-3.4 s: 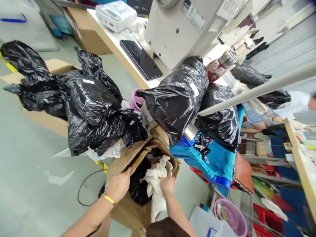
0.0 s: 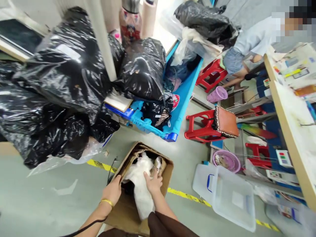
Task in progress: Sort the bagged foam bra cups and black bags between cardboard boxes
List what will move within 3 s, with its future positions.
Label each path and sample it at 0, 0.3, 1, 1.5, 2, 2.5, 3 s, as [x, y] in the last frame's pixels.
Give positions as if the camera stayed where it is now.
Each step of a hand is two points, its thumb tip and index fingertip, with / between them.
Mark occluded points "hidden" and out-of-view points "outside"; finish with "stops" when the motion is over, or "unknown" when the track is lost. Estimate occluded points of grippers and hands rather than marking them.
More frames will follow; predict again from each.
large worn cardboard box: [141, 191] [141, 188] [144, 188] [140, 188] [145, 186] [143, 202] [134, 195]
left hand: [118, 182]/[122, 178] [122, 179]/[122, 172] [125, 172]/[129, 162] [125, 216]/[124, 217] [124, 210]/[125, 209] [107, 226]/[111, 227] [105, 206]/[107, 213]
right hand: [149, 173]/[157, 171] [160, 179]/[163, 179] [166, 189]/[164, 179] [162, 157]/[163, 152] [163, 158]/[161, 155] [169, 167]/[165, 164] [161, 163]/[156, 161]

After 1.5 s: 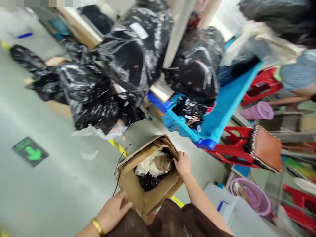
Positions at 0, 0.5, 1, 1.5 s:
large worn cardboard box: [148, 179] [153, 180] [149, 194] [143, 184]
left hand: [131, 199]/[130, 199] [130, 193]/[131, 193] [115, 200]/[118, 203] [117, 182]/[117, 189]
right hand: [176, 158]/[178, 154] [176, 160]/[175, 156] [182, 171]/[178, 166] [174, 164]/[170, 160]

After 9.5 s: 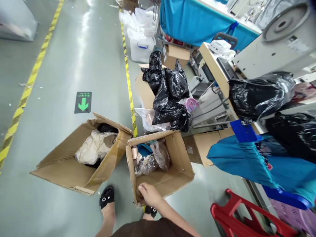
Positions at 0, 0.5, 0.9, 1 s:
crumpled clear plastic bag: [161, 155] [160, 151] [161, 157] [160, 163]
right hand: [141, 187]/[139, 188] [155, 154]/[157, 154] [161, 147]/[162, 148] [162, 150]/[162, 150]

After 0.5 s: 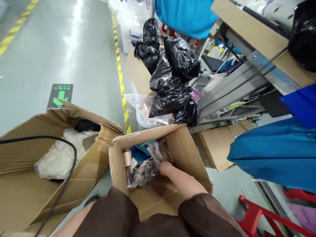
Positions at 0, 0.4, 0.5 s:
crumpled clear plastic bag: [160, 155] [162, 163] [163, 172]
right hand: [152, 158]/[155, 159] [161, 148]/[162, 149] [164, 151]/[164, 151]

